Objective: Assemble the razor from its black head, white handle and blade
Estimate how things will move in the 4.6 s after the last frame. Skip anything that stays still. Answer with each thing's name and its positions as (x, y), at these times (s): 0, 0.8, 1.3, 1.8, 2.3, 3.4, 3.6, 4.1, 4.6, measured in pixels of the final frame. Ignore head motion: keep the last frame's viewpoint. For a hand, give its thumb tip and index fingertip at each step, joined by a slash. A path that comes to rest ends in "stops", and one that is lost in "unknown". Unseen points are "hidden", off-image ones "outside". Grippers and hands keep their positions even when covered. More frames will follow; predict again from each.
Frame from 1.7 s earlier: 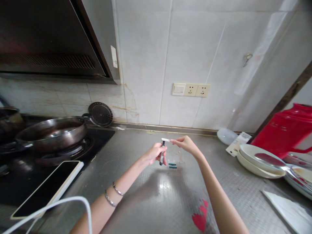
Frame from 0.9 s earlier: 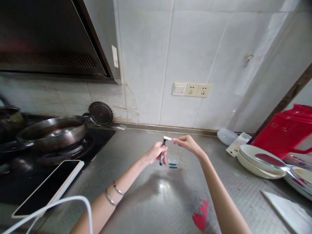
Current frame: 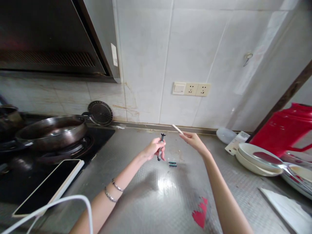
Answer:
black and silver razor handle: (160, 148) (159, 145) (159, 145) (162, 147) (161, 146) (154, 137) (158, 139) (163, 143) (163, 144)
white toothbrush: (184, 135) (167, 178) stops
black and teal razor blade cartridge: (172, 163) (172, 163) (172, 163) (172, 163) (173, 162) (167, 135) stops
left hand: (167, 145)/(165, 144) (165, 140)/(163, 141) (165, 142)/(164, 142) (167, 145)/(165, 146) (167, 145)/(165, 145) (157, 136)/(159, 137) (160, 139)/(162, 138) (166, 144)/(166, 143) (166, 144)/(165, 143)
right hand: (180, 134)/(179, 135) (167, 168)/(168, 171) (174, 159)/(173, 160) (175, 163)/(173, 164) (175, 161)/(173, 163) (169, 135)/(168, 135) (168, 134)/(168, 132) stops

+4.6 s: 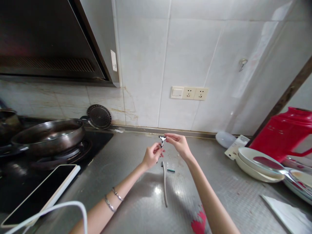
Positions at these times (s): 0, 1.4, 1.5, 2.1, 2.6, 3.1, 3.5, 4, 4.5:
black and silver razor handle: (160, 148) (163, 152) (163, 152) (157, 149) (158, 149) (160, 177) (158, 180) stops
black and teal razor blade cartridge: (163, 137) (162, 138) (162, 137) (153, 134) (156, 136) (157, 163) stops
dark razor blade cartridge: (156, 160) (156, 160) (156, 160) (156, 160) (156, 160) (156, 160) (156, 160) (156, 158) (161, 147)
left hand: (163, 149)/(163, 147) (166, 149)/(164, 149) (166, 149)/(164, 149) (162, 144)/(155, 144) (164, 147)/(157, 146) (152, 145)/(146, 149) (153, 147)/(147, 151) (156, 162)/(159, 159) (160, 147)/(161, 145)
right hand: (166, 138)/(164, 135) (169, 139)/(167, 140) (169, 138)/(167, 139) (166, 142)/(164, 144) (156, 160)/(160, 167) (162, 184)/(165, 193) (160, 187)/(164, 197) (170, 157)/(173, 165) (172, 149)/(170, 149)

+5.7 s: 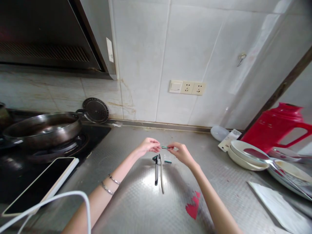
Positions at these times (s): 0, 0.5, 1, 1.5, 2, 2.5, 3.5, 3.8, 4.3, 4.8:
black and silver razor handle: (156, 172) (156, 172) (156, 172) (156, 172) (156, 172) (171, 171) (195, 169) (196, 170) stops
white toothbrush: (161, 174) (161, 174) (161, 174) (161, 174) (161, 174) (161, 174) (162, 172) (162, 171) (188, 161) (203, 169)
black and teal razor blade cartridge: (155, 157) (155, 157) (155, 157) (155, 157) (155, 157) (168, 157) (189, 155) stops
dark razor blade cartridge: (164, 148) (170, 158) stops
left hand: (161, 145)/(160, 145) (167, 163)/(170, 152) (166, 164)/(168, 154) (167, 165)/(168, 155) (163, 148)/(164, 143) (146, 149)/(145, 149) (164, 179)/(160, 178) (162, 177)/(160, 178) (189, 173)/(183, 170) (168, 167)/(167, 153)
right hand: (169, 149)/(167, 149) (175, 159)/(173, 159) (173, 159)/(171, 159) (173, 161)/(170, 160) (173, 153)/(172, 155) unknown

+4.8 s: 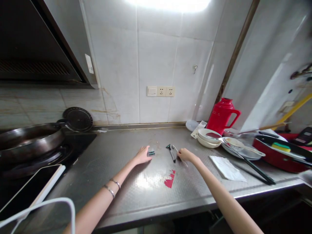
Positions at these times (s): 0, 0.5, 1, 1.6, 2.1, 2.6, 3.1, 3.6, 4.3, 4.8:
dark razor blade cartridge: (152, 152) (152, 152) (165, 155) (185, 152) (183, 152) stops
clear plastic blade case: (152, 152) (152, 152) (165, 155) (185, 153) (183, 152) stops
left hand: (151, 158)/(150, 147) (151, 157)/(150, 148) (163, 160)/(163, 150) (141, 150)/(140, 146) (120, 145)/(121, 146) (123, 147)/(124, 151) (124, 150)/(125, 154) stops
right hand: (178, 153)/(180, 157) (177, 152)/(180, 156) (170, 164)/(165, 151) (189, 156)/(185, 149) (187, 156)/(184, 147) (160, 145)/(165, 149) (148, 153)/(152, 157) (149, 153)/(152, 158) (162, 142)/(163, 146) (173, 157)/(177, 162)

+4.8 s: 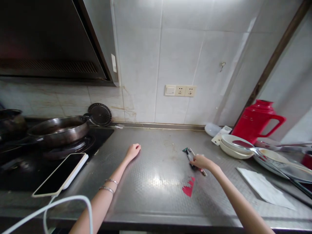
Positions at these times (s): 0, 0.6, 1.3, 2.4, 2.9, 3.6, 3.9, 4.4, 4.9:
black and silver razor handle: (190, 158) (173, 151) (161, 154) (151, 154) (154, 154) stops
white toothbrush: (198, 164) (198, 164) (198, 164) (197, 161) (170, 157) (160, 158) stops
black and teal razor blade cartridge: (185, 150) (168, 142) (157, 146) (150, 145) (153, 146) stops
dark razor blade cartridge: (203, 158) (203, 158) (203, 158) (203, 158) (203, 158) (203, 158) (203, 158) (203, 157) (181, 153)
clear plastic blade case: (203, 158) (203, 158) (203, 158) (203, 158) (203, 158) (203, 158) (203, 158) (203, 158) (181, 153)
left hand: (140, 146)/(140, 151) (163, 147)/(160, 153) (163, 153)/(160, 160) (152, 154)/(150, 156) (155, 155)/(152, 156) (156, 154)/(153, 155) (156, 151)/(152, 155) (153, 141)/(151, 147) (170, 156)/(168, 147)
right hand: (191, 162)/(196, 168) (175, 156)/(177, 159) (162, 159)/(163, 160) (197, 162)/(199, 165) (170, 159)/(172, 162) (163, 158)/(164, 160) (192, 158)/(186, 152) (209, 162)/(202, 153) (187, 158)/(181, 146)

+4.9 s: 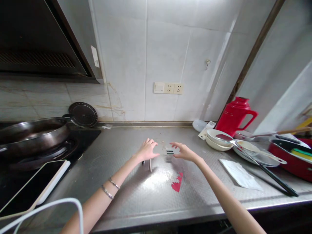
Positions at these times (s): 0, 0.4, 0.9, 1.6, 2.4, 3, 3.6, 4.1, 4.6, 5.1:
black and silver razor handle: (143, 162) (143, 162) (143, 162) (143, 162) (143, 162) (140, 153) (137, 147) (133, 146) stops
black and teal razor blade cartridge: (143, 146) (143, 146) (143, 146) (143, 146) (143, 146) (143, 147) (142, 140) (141, 141) stops
dark razor blade cartridge: (170, 151) (159, 154) (156, 153) stops
clear plastic blade case: (170, 151) (160, 154) (156, 154) stops
left hand: (159, 155)/(158, 146) (160, 160)/(159, 150) (155, 158)/(155, 151) (142, 149)/(143, 149) (139, 150)/(140, 152) (144, 150)/(142, 152) (144, 144)/(143, 147) (140, 140)/(141, 146) stops
right hand: (175, 155)/(170, 144) (165, 159)/(159, 148) (167, 156)/(163, 146) (160, 156)/(157, 147) (170, 144)/(172, 148) stops

